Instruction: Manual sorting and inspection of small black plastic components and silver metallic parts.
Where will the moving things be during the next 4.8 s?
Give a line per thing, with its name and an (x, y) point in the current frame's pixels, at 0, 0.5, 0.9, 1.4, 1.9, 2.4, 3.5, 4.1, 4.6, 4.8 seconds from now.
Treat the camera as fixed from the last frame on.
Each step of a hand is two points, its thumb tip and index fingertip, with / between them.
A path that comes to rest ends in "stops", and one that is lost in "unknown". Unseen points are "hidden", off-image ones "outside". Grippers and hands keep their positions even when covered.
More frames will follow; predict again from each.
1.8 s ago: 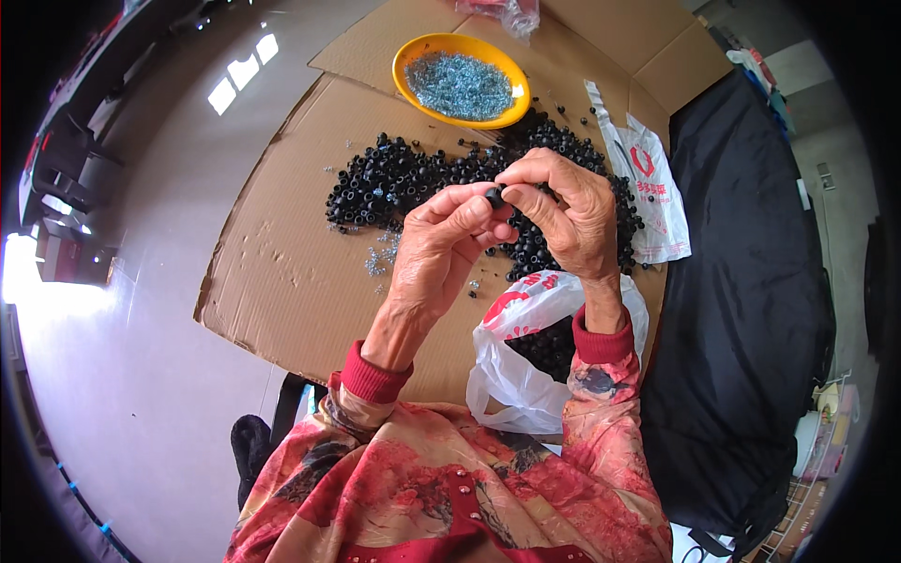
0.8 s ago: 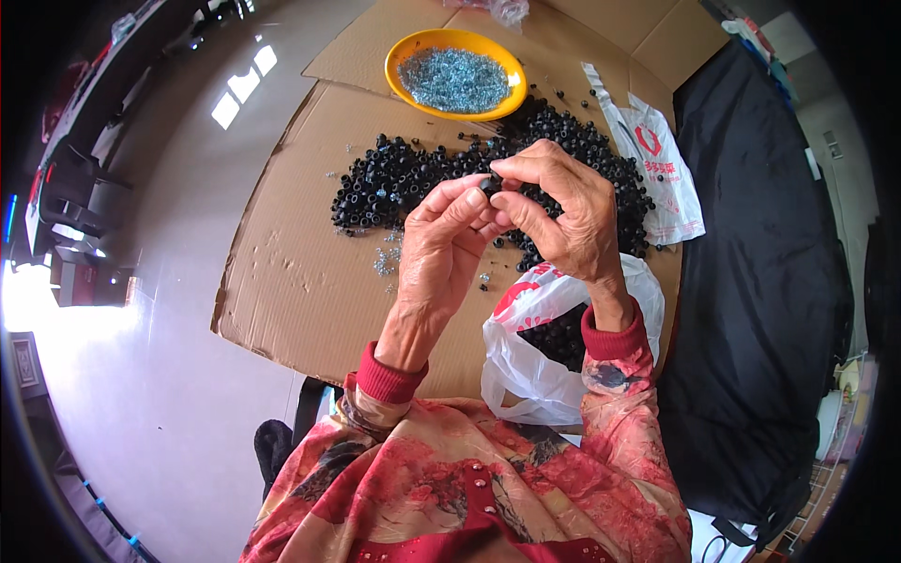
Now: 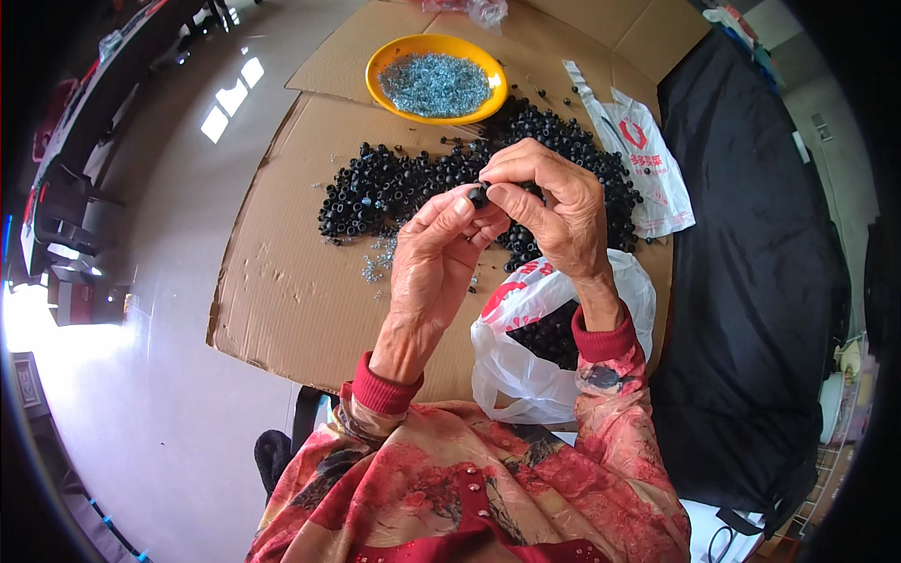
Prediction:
black plastic cap: (477, 197) (477, 195) (478, 181) (467, 194) (467, 195) (468, 200) (421, 168) (434, 187) (520, 240) (562, 315)
left hand: (461, 203)/(475, 186) (456, 201)/(474, 187) (453, 192)/(471, 177) (451, 200)/(468, 183) (448, 206)/(466, 183) (453, 204)/(472, 186) (404, 176)/(421, 169) (419, 192)/(437, 180) (482, 217)/(500, 214) (454, 199)/(472, 198)
right hand: (494, 192)/(493, 179) (490, 192)/(487, 181) (490, 199)/(491, 172) (479, 206)/(480, 177) (477, 204)/(478, 179) (479, 209)/(481, 191) (486, 264)/(491, 261) (477, 294)/(483, 288) (535, 243)/(531, 231) (573, 321)/(567, 306)

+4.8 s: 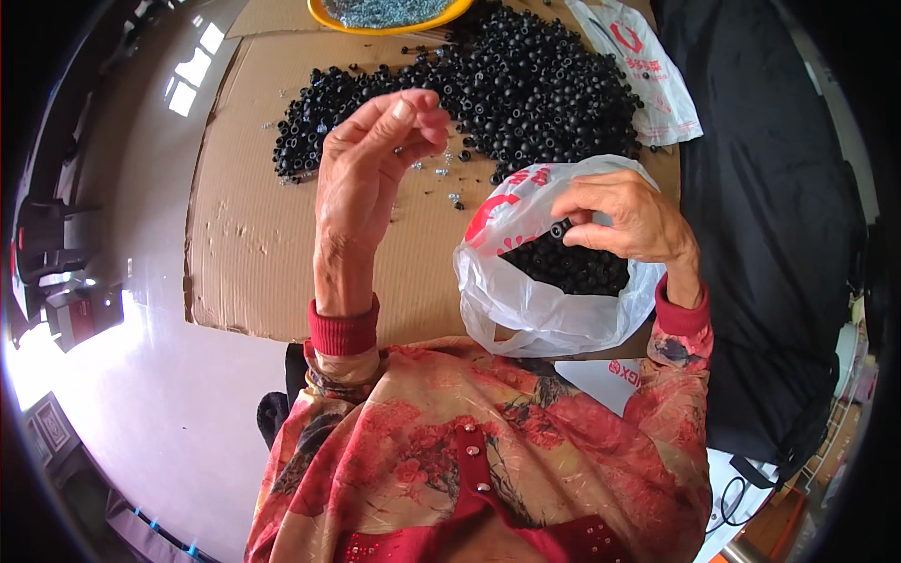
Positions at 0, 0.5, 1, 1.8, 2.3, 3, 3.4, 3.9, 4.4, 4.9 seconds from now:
black plastic cap: hidden hidden (450, 107) (373, 93) (374, 94) (389, 103) (420, 99) (422, 111) (390, 91) (357, 91)
left hand: (403, 102)/(429, 99) (322, 97)/(343, 88) (426, 109)/(455, 104) (352, 96)/(375, 90) (351, 96)/(376, 92) (357, 108)/(397, 90) (394, 103)/(426, 91) (404, 113)/(428, 101) (378, 96)/(403, 86) (338, 98)/(361, 86)
right hand: (575, 236)/(566, 219) (473, 156)/(467, 147) (456, 121)/(447, 95) (464, 136)/(466, 136) (450, 145)/(447, 143) (466, 122)/(468, 116) (428, 104)/(422, 85) (433, 117)/(426, 96) (405, 95)/(394, 77) (464, 124)/(476, 123)

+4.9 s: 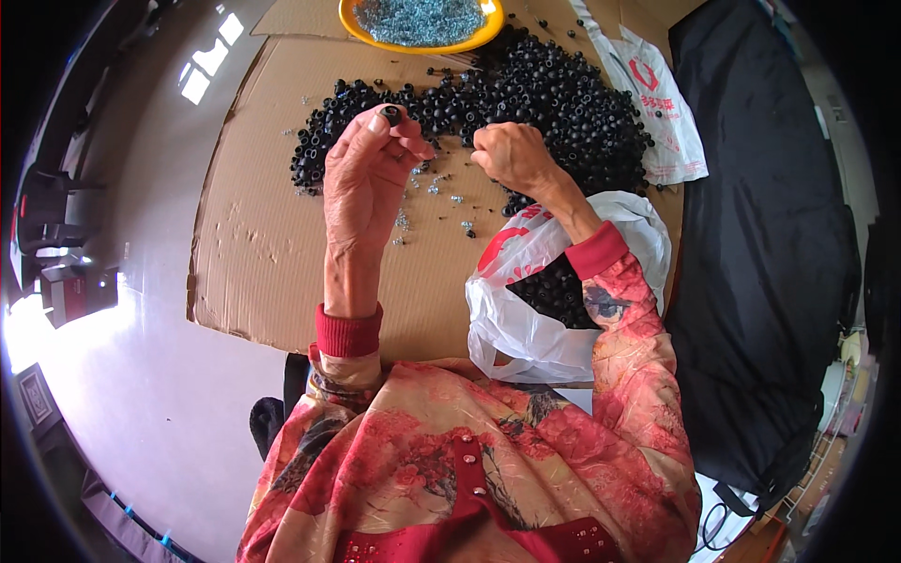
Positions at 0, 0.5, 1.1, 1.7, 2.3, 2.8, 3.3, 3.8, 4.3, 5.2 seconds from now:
black plastic cap: (390, 115) (408, 119) (453, 129) (476, 130) (470, 129) (467, 124) (464, 126) (469, 134) (478, 154) hidden
left hand: (370, 120)/(394, 111) (391, 126)/(416, 113) (437, 136)/(457, 119) (457, 139)/(472, 125) (438, 133)/(464, 137) (433, 126)/(461, 128) (433, 128)/(457, 122) (439, 139)/(461, 132) (451, 151)/(469, 149) (341, 118)/(374, 96)
right hand: (480, 153)/(492, 153) (487, 124)/(482, 129) (498, 102)/(487, 94) (498, 118)/(482, 112) (492, 117)/(480, 102) (484, 107)/(476, 96) (478, 146)/(473, 100) (477, 148)/(482, 111) (484, 161)/(489, 129) (594, 256)/(600, 233)

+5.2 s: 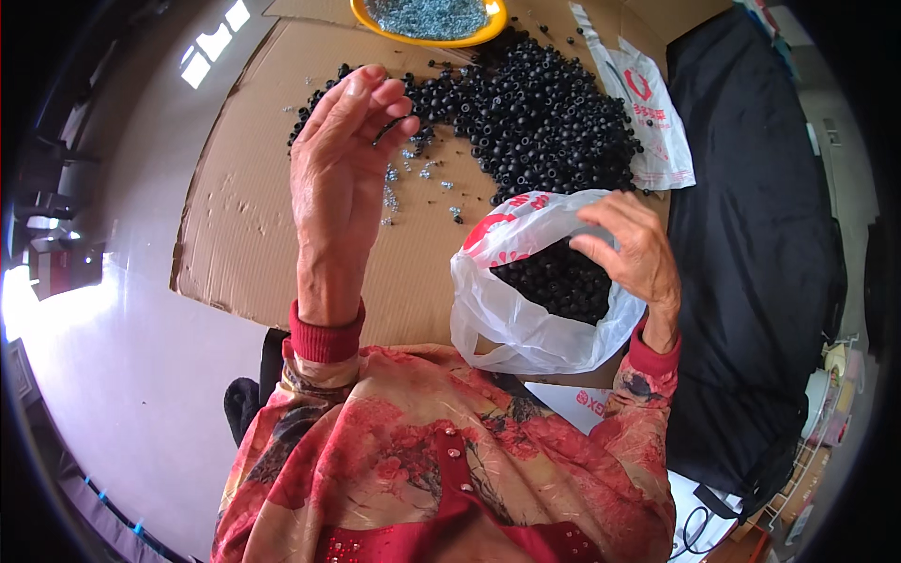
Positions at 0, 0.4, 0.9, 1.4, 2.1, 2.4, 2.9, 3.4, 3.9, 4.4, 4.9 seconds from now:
black plastic cap: hidden hidden hidden hidden hidden hidden hidden (451, 95) (422, 115) (444, 118) (367, 93)
left hand: (347, 86)/(379, 71) (328, 88)/(357, 75) (323, 89)/(345, 77) (332, 89)/(354, 79) (344, 96)/(366, 86) (371, 97)/(389, 91) (363, 100)/(377, 95) (417, 102)/(436, 97) (394, 113)/(436, 103) (424, 118)/(454, 109) (344, 101)/(371, 88)
right hand: (579, 243)/(585, 220) (525, 63)/(524, 12) (437, 139)/(429, 134) (440, 149)/(439, 146) (475, 130)/(474, 132) (464, 138)/(461, 138) (430, 136)/(434, 129) (453, 112)/(453, 83) (445, 129)/(441, 78) (450, 135)/(446, 103) (420, 104)/(407, 68)

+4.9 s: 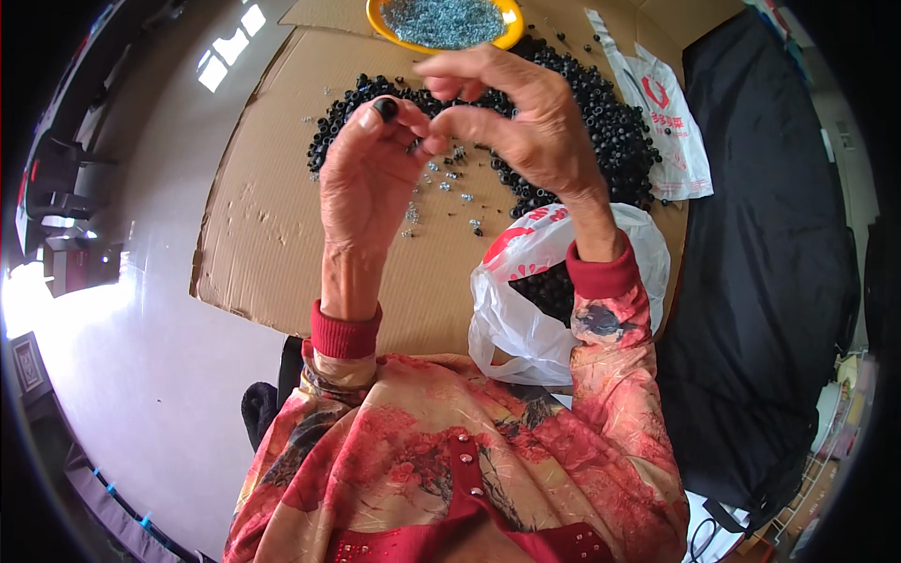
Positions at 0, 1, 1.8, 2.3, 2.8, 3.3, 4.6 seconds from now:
black plastic cap: (386, 108) (414, 119) (448, 140) (422, 126) (358, 111) (384, 111) (460, 101)
left hand: (363, 117)/(390, 103) (390, 126)/(424, 121) (440, 146)/(450, 132) (404, 121)/(433, 111) (339, 119)/(363, 114) (364, 117)/(384, 115) (432, 107)/(466, 98)
right hand: (441, 121)/(427, 83) (483, 154)/(487, 149) (464, 145)/(487, 134) (433, 139)/(418, 107) (487, 164)/(489, 165) (463, 155)/(464, 155) (504, 93)/(498, 65)

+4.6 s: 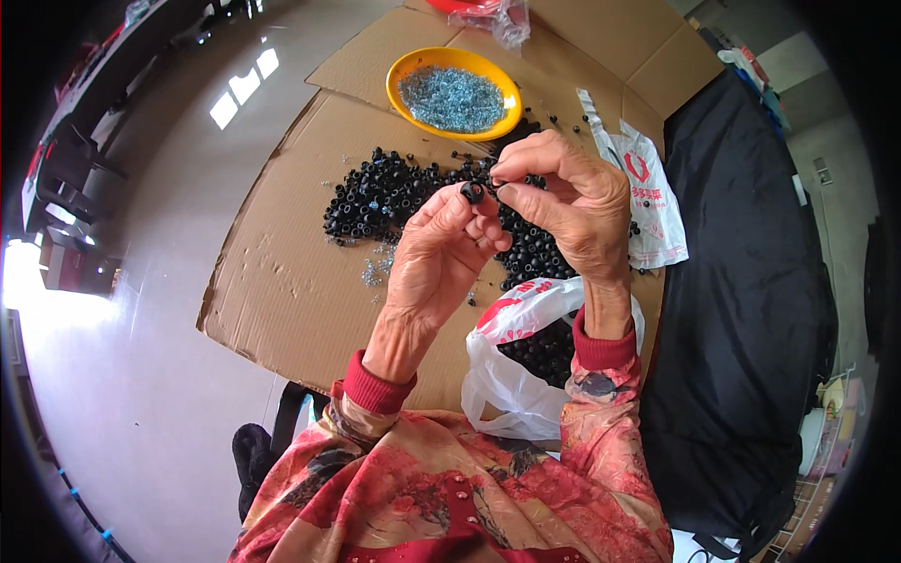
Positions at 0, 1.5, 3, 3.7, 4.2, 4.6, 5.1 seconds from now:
black plastic cap: (472, 193) (488, 206) (491, 211) (504, 220) stops
left hand: (450, 196)/(476, 190) (474, 214)/(486, 202) (467, 213)/(483, 208) (478, 217)/(497, 214) (471, 213)/(488, 207) (475, 215)/(492, 206) (483, 211)/(495, 207)
right hand: (507, 190)/(505, 168) (502, 204)/(499, 191) (494, 228)/(505, 196) (517, 214)/(519, 208) (503, 227)/(515, 198) (500, 229)/(517, 199) (508, 222)/(518, 208)

